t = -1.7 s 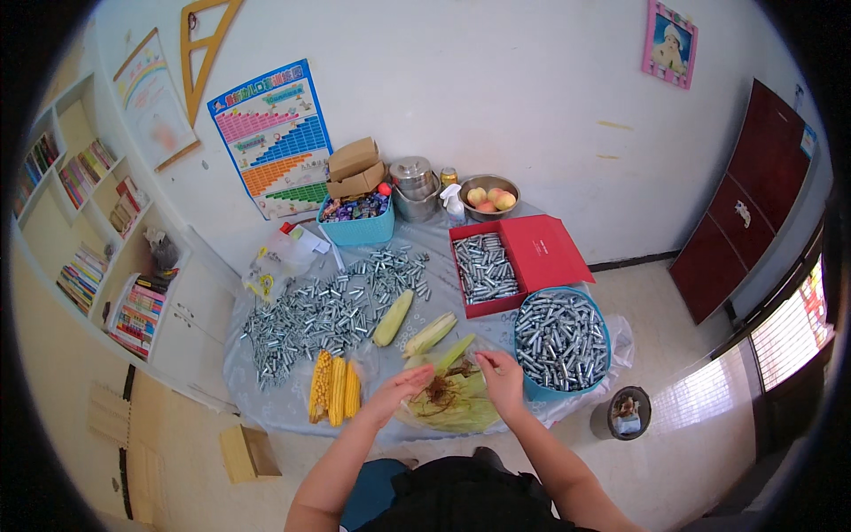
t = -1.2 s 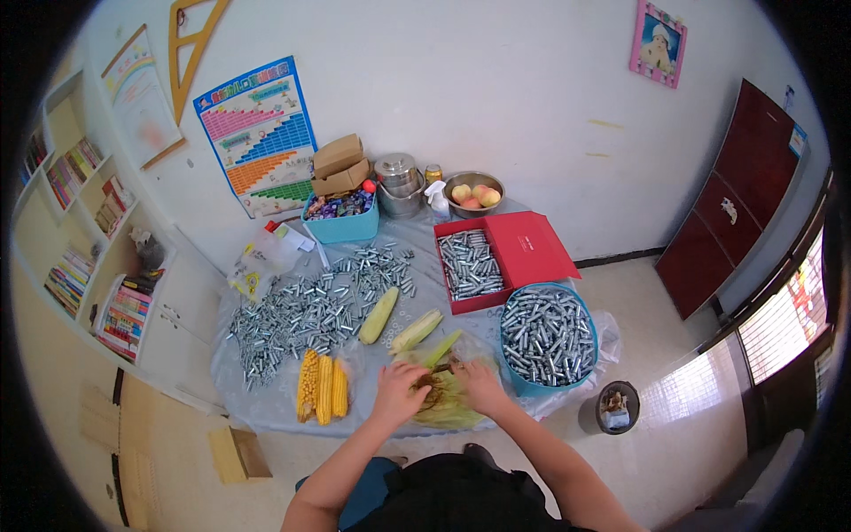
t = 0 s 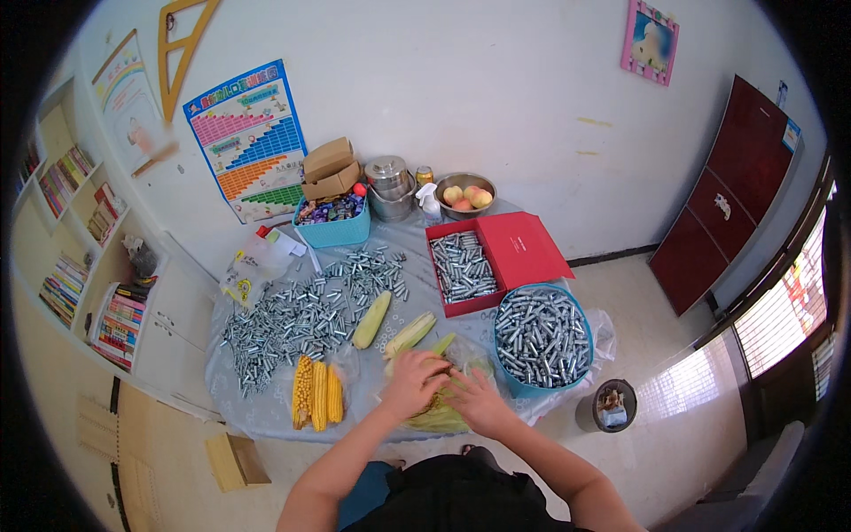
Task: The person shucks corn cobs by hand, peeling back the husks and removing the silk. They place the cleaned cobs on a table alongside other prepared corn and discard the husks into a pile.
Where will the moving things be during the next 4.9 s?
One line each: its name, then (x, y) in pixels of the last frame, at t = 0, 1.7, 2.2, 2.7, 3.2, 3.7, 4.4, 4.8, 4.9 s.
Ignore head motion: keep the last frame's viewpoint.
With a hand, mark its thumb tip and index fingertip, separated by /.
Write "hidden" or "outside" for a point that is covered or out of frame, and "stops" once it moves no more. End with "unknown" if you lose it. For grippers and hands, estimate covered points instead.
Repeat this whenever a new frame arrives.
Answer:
ear of yellow corn: (371, 321) (390, 315) (413, 336) (425, 343) (432, 353) (417, 354) (369, 331) (403, 349) (408, 351)
left hand: (443, 376)/(442, 369) (386, 340)/(381, 331) (403, 371)/(389, 345) (411, 374)/(395, 352) (430, 368)/(424, 346) (401, 330)/(409, 326) (335, 300)/(351, 300) (378, 322)/(380, 315) (385, 325)/(385, 315)
right hand: (463, 410)/(446, 398) (469, 382)/(467, 361) (441, 329)/(440, 321) (456, 327)/(450, 327) (454, 330)/(449, 330) (438, 348)/(433, 343) (493, 385)/(488, 380) (496, 361)/(499, 339) (477, 358)/(479, 333)

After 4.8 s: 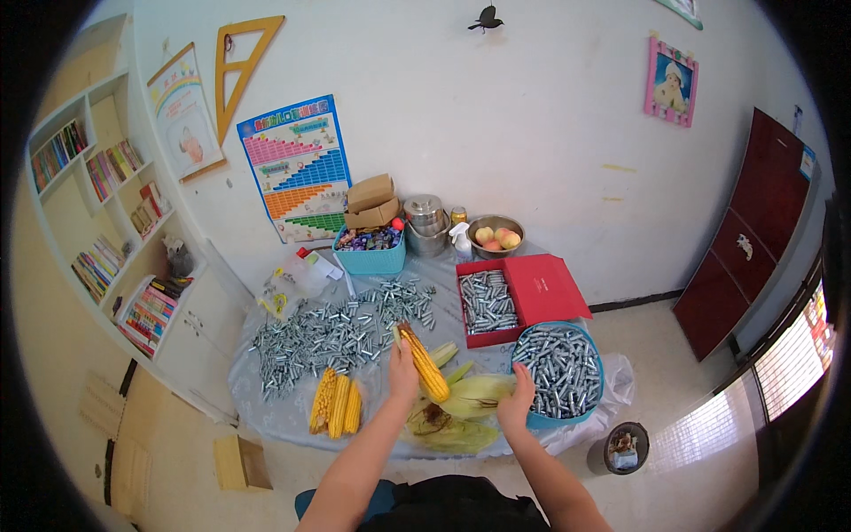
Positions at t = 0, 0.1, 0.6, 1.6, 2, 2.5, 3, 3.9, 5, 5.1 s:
ear of yellow corn: (424, 364) (428, 367) (446, 370) (458, 379) (465, 373) (514, 361) (461, 378) (441, 383) (391, 357) (381, 349)
bunch of green corn husk leaves: (476, 395) (469, 402) (488, 408) hidden hidden (452, 392) (433, 379) (414, 373) (461, 368) (453, 356)
left hand: (405, 340)/(407, 336) (411, 344)/(412, 337) (431, 353)/(433, 347) (448, 359)/(445, 359) (447, 365)/(446, 370) (404, 376)/(402, 381) (473, 388)/(458, 367) (452, 386)/(444, 371) (383, 359)/(379, 352) (375, 350)/(369, 344)
right hand: (510, 389)/(514, 369) (491, 383)/(495, 359) (443, 390)/(457, 363) (450, 396)/(457, 370) (457, 390)/(459, 370) (526, 355)/(519, 348) (461, 383)/(475, 366) (448, 378)/(449, 365) (504, 368)/(499, 366) (492, 369)/(487, 367)

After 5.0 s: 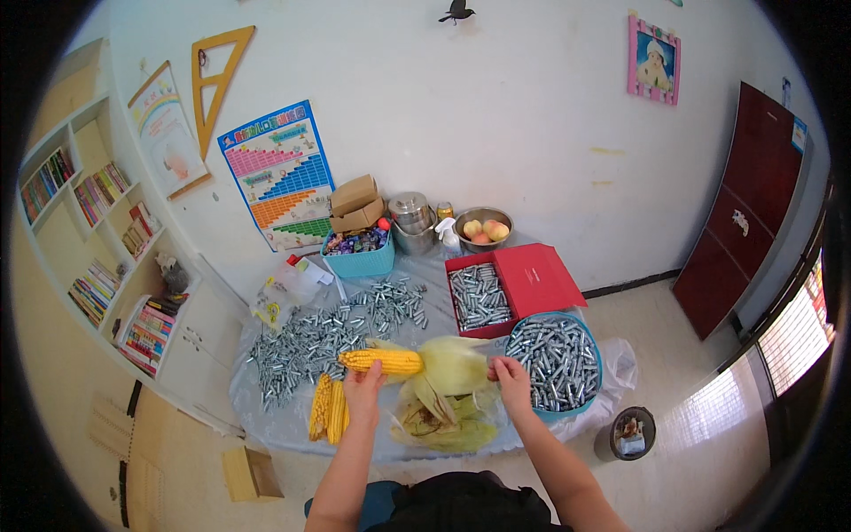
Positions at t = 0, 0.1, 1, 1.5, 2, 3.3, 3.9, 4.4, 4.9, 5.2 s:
ear of yellow corn: (382, 360) (370, 353) (393, 359) (411, 365) (407, 367) (418, 376) (390, 384) (396, 392) (385, 400) (390, 396)
bunch of green corn husk leaves: (452, 367) (443, 355) (458, 368) (479, 383) (477, 391) (501, 376) (506, 388) (497, 381) (497, 367) (485, 367)
left hand: (372, 363)/(368, 356) (363, 355)/(358, 350) (394, 362)/(386, 352) (407, 366)/(403, 358) (383, 360)/(393, 358) (440, 389)/(438, 363) (427, 394)/(432, 379) (432, 406)/(436, 385) (419, 424)/(432, 397) (426, 409)/(431, 384)
right hand: (498, 363)/(492, 362) (485, 366)/(480, 364) (501, 370)/(510, 349) (439, 383)/(449, 354) (448, 386)/(450, 366) (451, 375)/(448, 359) (449, 391)/(447, 382) (450, 398)/(449, 389) (448, 413)/(450, 406) (443, 397)/(446, 391)

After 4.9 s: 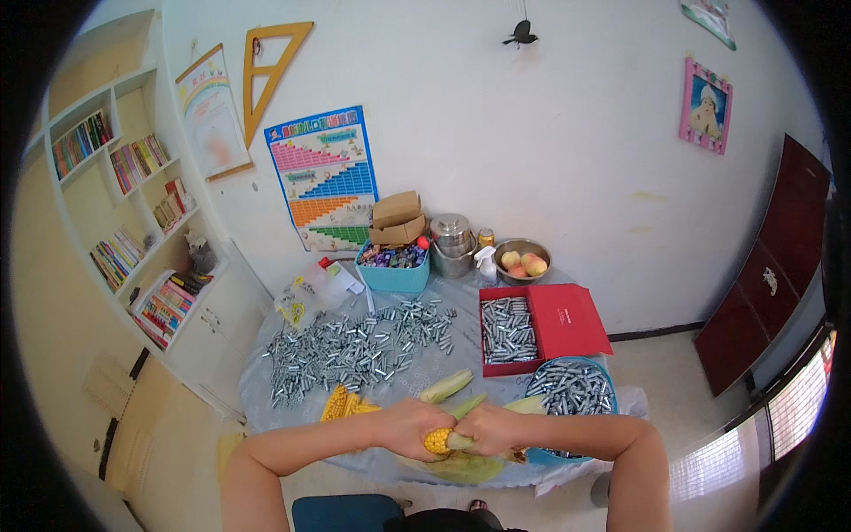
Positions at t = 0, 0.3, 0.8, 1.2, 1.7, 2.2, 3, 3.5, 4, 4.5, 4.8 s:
ear of yellow corn: (402, 427) (407, 423) (399, 413) (395, 419) (393, 401) (403, 399) (383, 390) (395, 404) (403, 419) (413, 435) (413, 437)
bunch of green corn husk leaves: (519, 411) (500, 396) (484, 412) (498, 406) (481, 383) (458, 368) (461, 426) (466, 438) stops
tuft of brown corn silk: hidden hidden hidden hidden hidden hidden hidden (435, 429) (442, 439) (469, 397) (490, 394)
left hand: (432, 456)/(449, 431) (441, 441)/(450, 418) (447, 419)/(443, 404) (434, 435)/(435, 421) (424, 437)/(430, 420) (433, 424)/(440, 403) (401, 379)/(395, 371) (373, 371)/(378, 374) (377, 390)/(383, 389) (394, 407)/(399, 396) (408, 413)/(412, 394)
right hand: (462, 449)/(465, 442) (459, 432)/(463, 426) (454, 421)/(452, 407) (460, 437)/(459, 429) (460, 436)/(457, 428) (454, 421)/(452, 413) (437, 457)/(426, 433) (441, 437)/(443, 421) (447, 440)/(449, 437) (483, 392)/(477, 392) (506, 386)/(499, 387)

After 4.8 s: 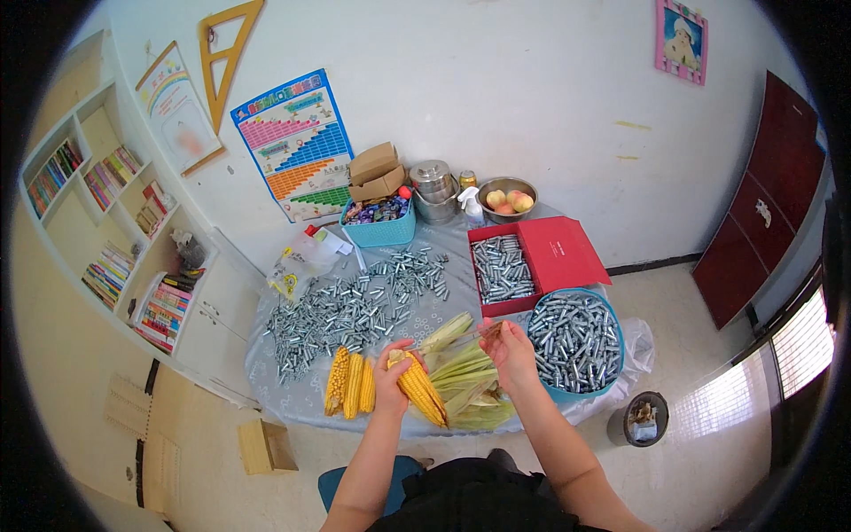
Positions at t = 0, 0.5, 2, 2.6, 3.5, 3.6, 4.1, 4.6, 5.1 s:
ear of yellow corn: (418, 387) (377, 385) (397, 377) (404, 378) (450, 370) (449, 371) (445, 368) (424, 358) (429, 354)
tuft of brown corn silk: (489, 332) (531, 321) (501, 348) hidden hidden hidden hidden hidden hidden
left hand: (408, 362)/(410, 342) (384, 361)/(386, 345) (352, 352)/(361, 344) (359, 351)/(371, 347) (434, 393)/(433, 378) (435, 396)/(436, 381) (441, 398)/(437, 376) (409, 379)/(426, 376) (406, 370)/(433, 370)
right hand: (505, 322)/(498, 324) (557, 304)/(552, 307) (499, 347)/(499, 346) (447, 377)/(453, 382) (476, 347)/(477, 351) (475, 347)/(476, 351) (481, 337)/(481, 339) (523, 334)/(518, 335) (453, 375)/(454, 372)

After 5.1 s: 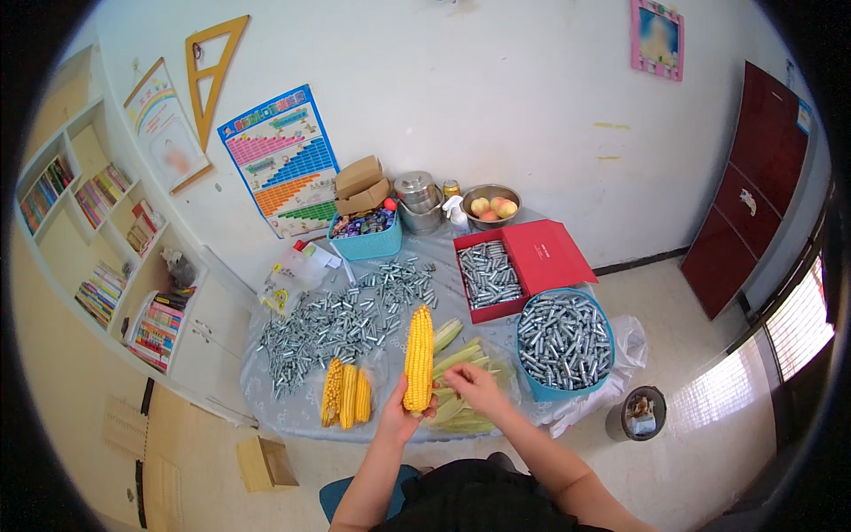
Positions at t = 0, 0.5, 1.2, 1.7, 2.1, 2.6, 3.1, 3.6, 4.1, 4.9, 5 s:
ear of yellow corn: (420, 359) (423, 365) (353, 381) (365, 376) (364, 376) (331, 362) (327, 392) (323, 394) (323, 394) (337, 384) (351, 386)
left hand: (399, 377)/(425, 375) (404, 383)/(424, 383) (362, 396)/(343, 390) (377, 396)/(363, 388) (369, 392)/(360, 385) (340, 383)/(322, 372) (329, 404)/(318, 398) (325, 407)/(315, 398) (326, 410)/(315, 410) (333, 411)/(316, 393) (344, 414)/(328, 394)
right hand: (445, 378)/(447, 376) (484, 353)/(483, 355) (478, 375)/(476, 374) (485, 378)/(483, 377) (483, 377)/(481, 376) (483, 377)/(482, 375) (490, 377)/(489, 376) (482, 380)/(481, 378) (482, 382)/(482, 379) (429, 377)/(428, 367) (418, 377)/(415, 362)

